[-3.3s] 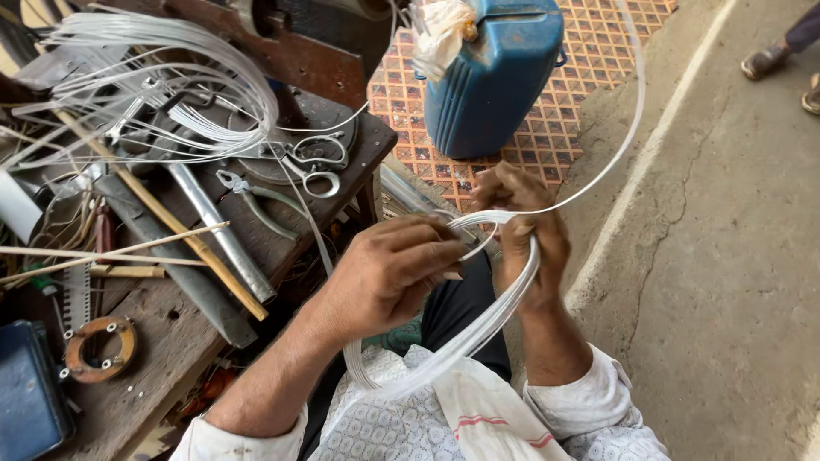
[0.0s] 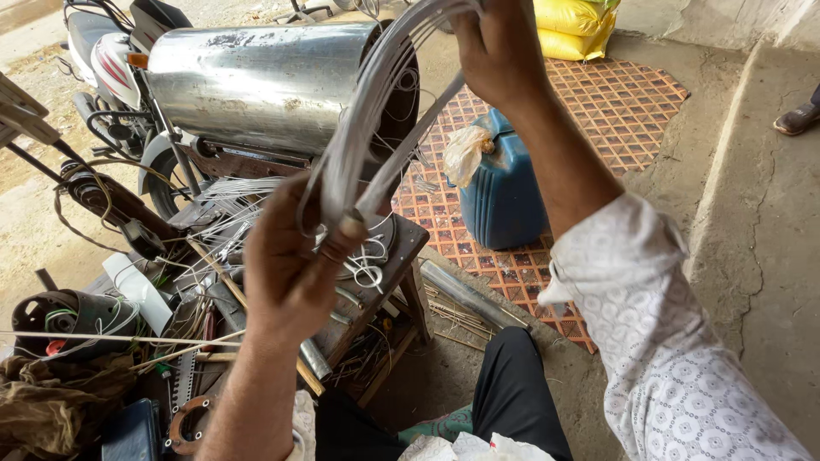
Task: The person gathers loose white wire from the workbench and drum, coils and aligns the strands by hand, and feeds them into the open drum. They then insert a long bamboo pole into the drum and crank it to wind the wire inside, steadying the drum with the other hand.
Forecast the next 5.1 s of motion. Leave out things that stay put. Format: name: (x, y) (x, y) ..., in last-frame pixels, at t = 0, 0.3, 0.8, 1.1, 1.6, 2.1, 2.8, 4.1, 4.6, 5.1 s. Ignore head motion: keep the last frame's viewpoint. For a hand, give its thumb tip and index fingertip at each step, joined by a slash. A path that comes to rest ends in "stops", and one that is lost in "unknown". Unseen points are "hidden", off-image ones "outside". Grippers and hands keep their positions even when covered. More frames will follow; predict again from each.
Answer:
coil of white wire: (384, 115) (392, 91) (397, 90) (387, 91) (383, 84) (395, 84) (400, 90) (440, 91) (462, 94) (450, 94)
left hand: (361, 219)/(346, 174) (316, 115)/(291, 67) (296, 100)/(302, 70) (281, 97)/(285, 72) (271, 85)/(282, 69) (284, 83)/(292, 61) (306, 103)/(308, 87) (361, 116)/(366, 105) (388, 126)/(395, 118) (339, 128)/(348, 112)

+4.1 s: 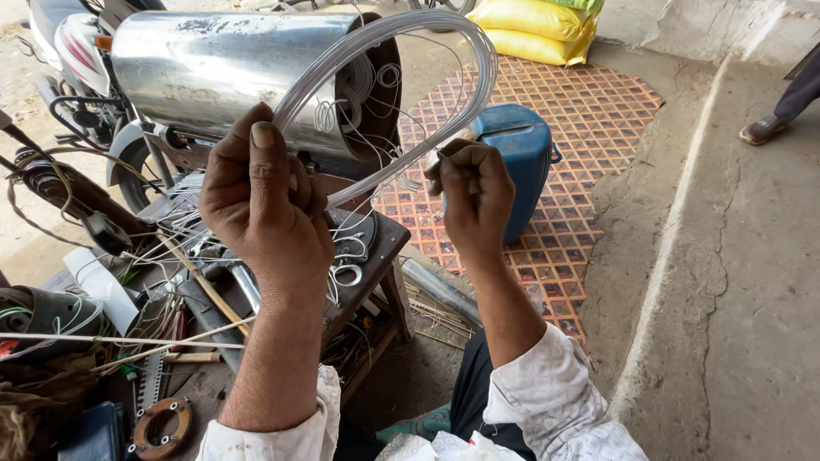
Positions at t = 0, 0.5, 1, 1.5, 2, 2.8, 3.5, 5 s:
coil of white wire: (382, 105) (407, 111) (393, 111) (438, 125) (467, 123) (460, 128) (438, 156) (381, 114)
left hand: (268, 138)/(277, 122) (294, 155)/(308, 144) (236, 153)/(250, 131) (329, 168)/(326, 155) (387, 171)/(386, 160) (444, 163)/(438, 141) (397, 155)/(399, 146) (254, 141)/(269, 134)
right hand: (451, 163)/(454, 166) (447, 183)/(464, 188) (444, 187)/(435, 167) (462, 184)/(456, 185) (489, 165)/(488, 159) (446, 147)/(447, 162) (434, 198)/(436, 188) (440, 205)/(445, 169)

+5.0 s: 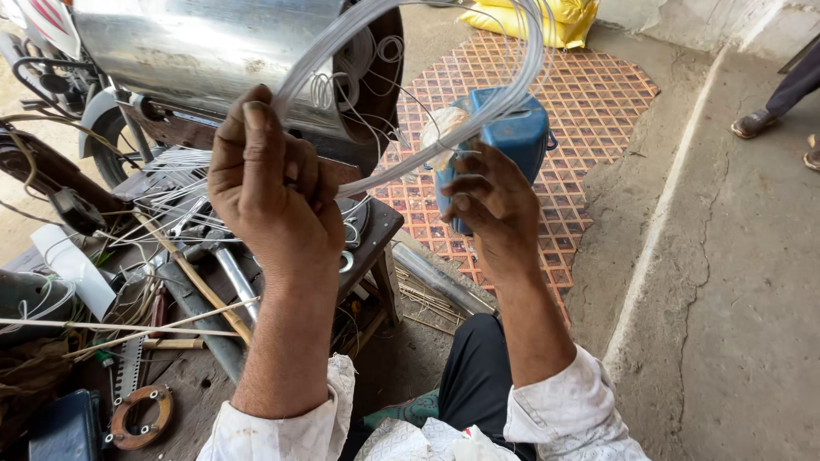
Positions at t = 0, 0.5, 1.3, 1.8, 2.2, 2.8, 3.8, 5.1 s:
coil of white wire: (410, 87) (431, 97) (419, 90) (405, 116) (447, 120) (532, 155) (542, 227) (470, 218)
left hand: (254, 117)/(271, 108) (263, 128)/(283, 120) (258, 125)/(275, 111) (233, 122)/(248, 117) (333, 139)/(360, 97) (498, 159)/(501, 90) (565, 143)/(556, 141) (471, 221)/(479, 184)
right hand: (466, 198)/(473, 156) (508, 177)/(482, 163) (465, 166)/(470, 162) (459, 198)/(458, 193) (498, 250)/(498, 238) (495, 229)/(517, 185) (563, 197)/(590, 190) (515, 202)/(510, 191)

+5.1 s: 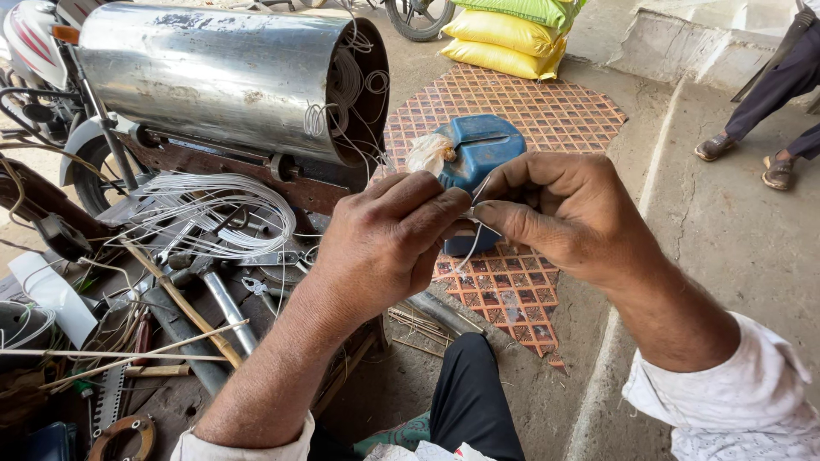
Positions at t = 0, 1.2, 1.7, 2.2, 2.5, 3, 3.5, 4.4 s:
coil of white wire: (459, 230) (404, 269) (396, 244) (404, 278) (405, 256) (456, 242) (456, 288) (476, 255)
left hand: (461, 233)/(466, 199) (414, 266)/(423, 251) (358, 228)/(351, 198) (396, 273)/(402, 240) (391, 213)/(399, 209) (409, 220)/(414, 188) (409, 226)/(409, 216) (401, 241)/(422, 224)
right hand: (499, 216)/(494, 206) (429, 279)/(432, 251) (448, 233)/(449, 202) (444, 252)/(441, 227) (418, 291)/(446, 226) (438, 295)/(469, 237) (436, 318)/(468, 267) (441, 310)/(472, 252)

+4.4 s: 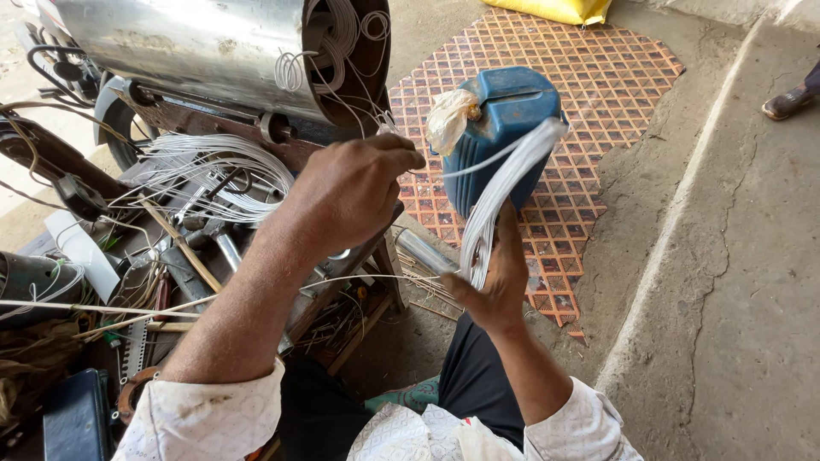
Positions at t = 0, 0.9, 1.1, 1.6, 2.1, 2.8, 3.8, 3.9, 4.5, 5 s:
coil of white wire: (502, 199) (529, 175) (499, 175) (458, 216) (303, 279) (258, 309) (300, 344) (305, 326) (258, 285) (260, 333)
shiny steel drum: (220, 51) (220, 51) (230, 63) (247, 108) (161, 119) stops
left hand: (392, 174)/(423, 148) (344, 122)/(289, 63) (314, 81)/(264, 8) (172, 152)/(98, 87) (200, 295)/(261, 251) (120, 272)/(189, 287) (143, 185)/(225, 168) (139, 200)/(220, 164) (176, 273)/(134, 202) (209, 260)/(117, 235)
right hand: (448, 275)/(498, 196) (462, 270)/(510, 183) (438, 284)/(485, 192) (429, 330)/(463, 213) (348, 350)/(381, 244) (343, 351)/(344, 266) (277, 285)/(268, 252) (269, 258)/(259, 223) (220, 196)/(213, 165) (244, 239)/(243, 221)

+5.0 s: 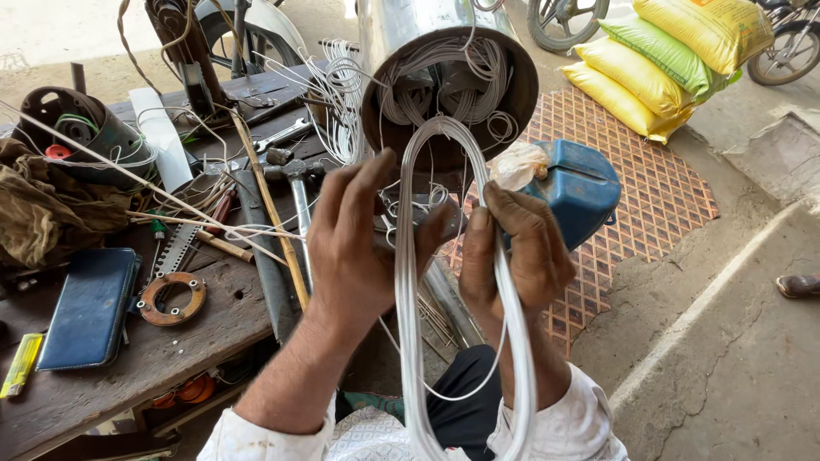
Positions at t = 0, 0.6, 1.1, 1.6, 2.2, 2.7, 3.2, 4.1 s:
coil of white wire: (461, 295) (448, 312) (451, 262) (466, 286) (473, 252) (474, 214) (478, 224) (482, 206)
left hand: (439, 211)/(391, 156) (413, 192)/(413, 165) (402, 139)/(396, 124) (405, 168)/(387, 154) (383, 142)/(394, 127) (397, 134)/(397, 109) (410, 149)/(425, 108) (410, 137)/(418, 97)
right hand: (487, 206)/(495, 190) (492, 195)/(498, 182) (496, 173)/(503, 146) (479, 176)/(498, 163) (502, 150)/(510, 127) (489, 93)/(540, 20) (489, 99)/(502, 55) (491, 108)/(497, 68)

